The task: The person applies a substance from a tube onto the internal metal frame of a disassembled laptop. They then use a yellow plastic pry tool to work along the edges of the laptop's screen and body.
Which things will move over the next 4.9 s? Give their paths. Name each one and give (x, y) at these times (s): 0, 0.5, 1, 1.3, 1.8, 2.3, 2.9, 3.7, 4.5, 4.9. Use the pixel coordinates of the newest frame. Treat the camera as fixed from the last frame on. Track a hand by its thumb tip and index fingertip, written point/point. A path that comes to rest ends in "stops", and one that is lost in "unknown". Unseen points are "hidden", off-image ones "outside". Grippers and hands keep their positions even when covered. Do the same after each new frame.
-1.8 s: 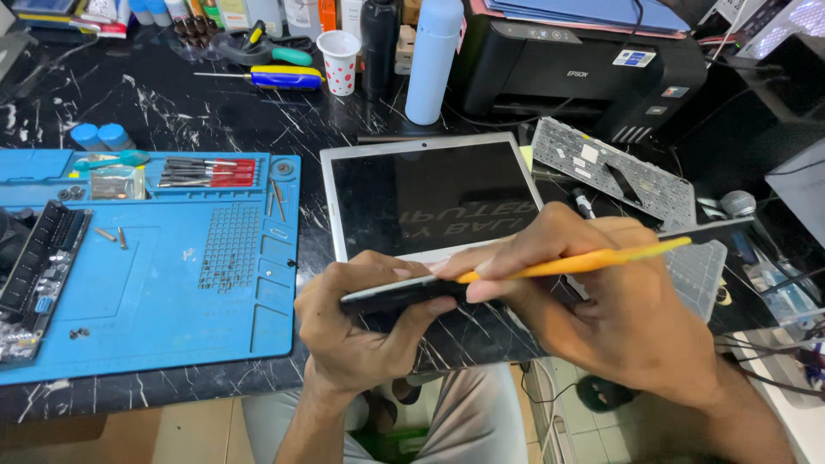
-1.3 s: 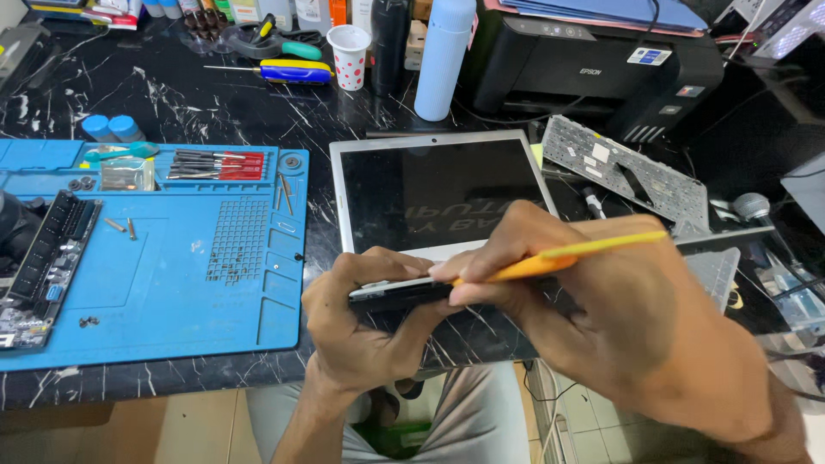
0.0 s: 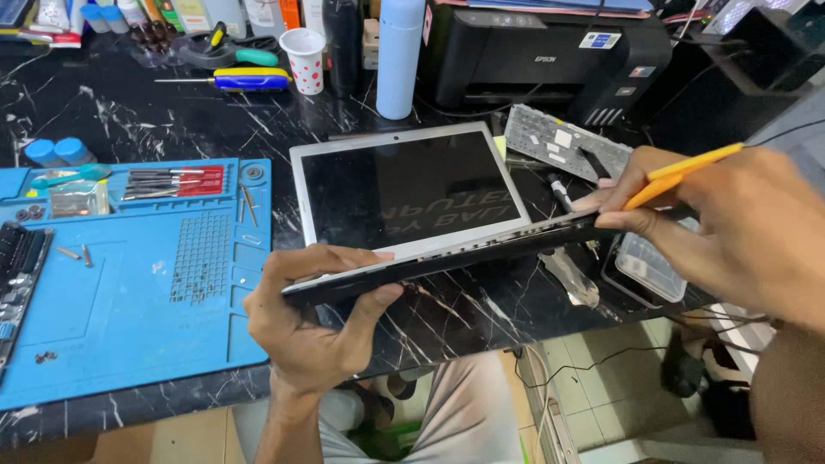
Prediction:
silver Acer laptop: (419, 242) (456, 231) (499, 227) (505, 230) (508, 228) (502, 230) (465, 269) (436, 251) (420, 234) (422, 238)
yellow plastic pry tool: (673, 175) (776, 164) (764, 193) (726, 224) (667, 234) (672, 234) (596, 228) (562, 178) (544, 162) (555, 214)
left hand: (397, 281)/(344, 266) (377, 288)/(322, 268) (344, 276)/(237, 249) (324, 267)/(343, 240) (278, 269)/(280, 241) (281, 274)/(303, 281) (385, 409)/(315, 378) (380, 410)/(273, 359) (381, 365)/(281, 313) (466, 374)/(429, 301)
right hand: (608, 222)/(620, 216) (692, 196)/(705, 200) (697, 200)/(706, 211) (683, 218)/(676, 223) (634, 230)/(628, 230) (626, 238)/(628, 242) (597, 228)/(554, 224) (519, 194)/(549, 204) (510, 179)/(527, 155) (534, 241)/(552, 253)

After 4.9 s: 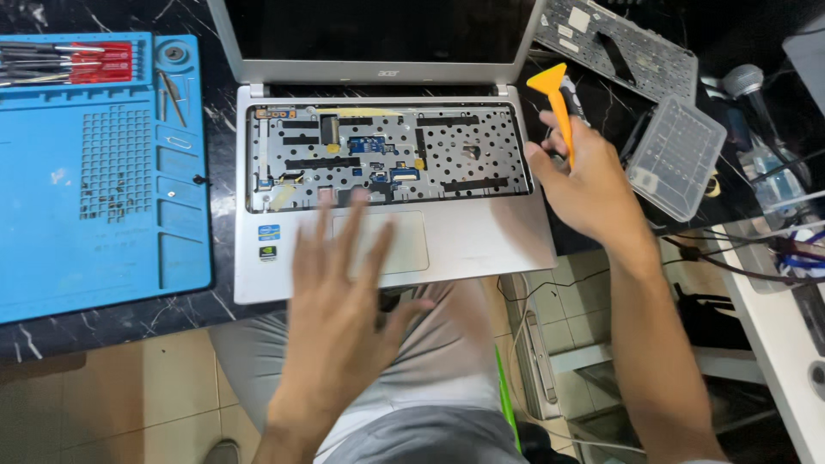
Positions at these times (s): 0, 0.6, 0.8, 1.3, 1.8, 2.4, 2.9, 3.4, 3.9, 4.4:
silver Acer laptop: (387, 135) (376, 143) (378, 144) (375, 147) (371, 154) stops
yellow plastic pry tool: (559, 110) (616, 217) (592, 222) (593, 218) (578, 269) (432, 335) (422, 348) (353, 360) (295, 411) (249, 401)
left hand: (437, 300)/(394, 217) (517, 281)/(547, 190) (518, 291)/(550, 189) (515, 289)/(550, 197) (471, 286)/(476, 232) (353, 296)/(305, 262) (350, 296)/(305, 262) (308, 298)/(214, 293) (215, 325)/(215, 297) (240, 333)/(196, 302)
right hand: (529, 145)/(549, 161) (536, 254)/(594, 250) (523, 291)/(587, 261) (528, 279)/(553, 205) (582, 288)/(553, 292) (417, 328)/(413, 320) (403, 324)/(397, 330) (336, 342)/(340, 350) (260, 362)/(289, 371) (225, 368)/(234, 361)

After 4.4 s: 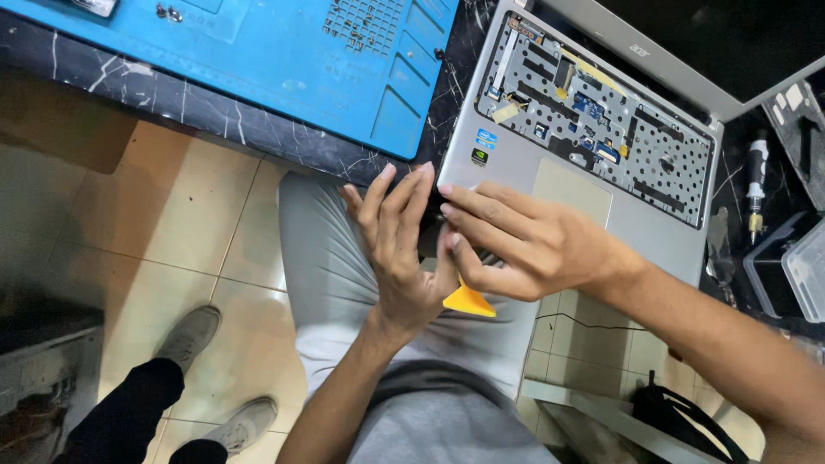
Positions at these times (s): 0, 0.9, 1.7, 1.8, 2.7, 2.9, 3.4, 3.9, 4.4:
yellow plastic pry tool: (464, 289) (452, 107) (408, 102) (403, 108) (405, 106) (408, 81) (401, 90) (397, 97) (402, 78)
left hand: (438, 223)/(425, 174) (498, 218)/(397, 178) (508, 219)/(444, 207) (502, 215)/(442, 211) (513, 226)/(440, 201) (504, 226)/(438, 217) (486, 215)/(434, 206) (489, 218)/(434, 207) (490, 218)/(433, 217)
right hand: (454, 248)/(462, 246) (432, 156)/(443, 145) (407, 148)/(414, 129) (405, 151)/(409, 135) (412, 146)/(420, 134) (410, 118)/(429, 109) (413, 120)/(430, 113) (432, 125)/(427, 115) (420, 112)/(437, 106)

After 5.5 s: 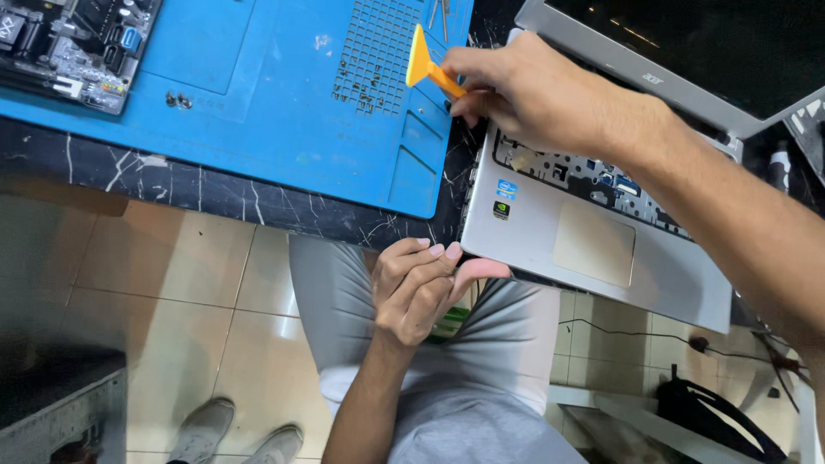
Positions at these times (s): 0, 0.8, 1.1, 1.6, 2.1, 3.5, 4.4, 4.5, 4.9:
silver Acer laptop: (619, 155) (619, 155) (619, 155) (619, 155) (619, 155) (658, 123) (662, 104) stops
yellow plastic pry tool: (441, 77) (445, 26) (448, 17) outside (807, 293) (750, 238) (670, 137) (657, 139) (642, 143)
left hand: (513, 273)/(454, 270) (514, 274)/(455, 270) (513, 274)/(456, 272) (512, 276)/(456, 290) (516, 275)/(463, 236) (541, 185)/(505, 152) (500, 148)/(524, 129) (502, 145)/(522, 128) (502, 139)/(529, 130)
right hand: (461, 113)/(453, 103) (477, 58)/(460, 36) (482, 34)/(463, 12) outside (743, 305)/(762, 317) (693, 242)/(739, 271) (635, 169)/(659, 153) (627, 170)/(655, 169) (617, 175)/(621, 138)

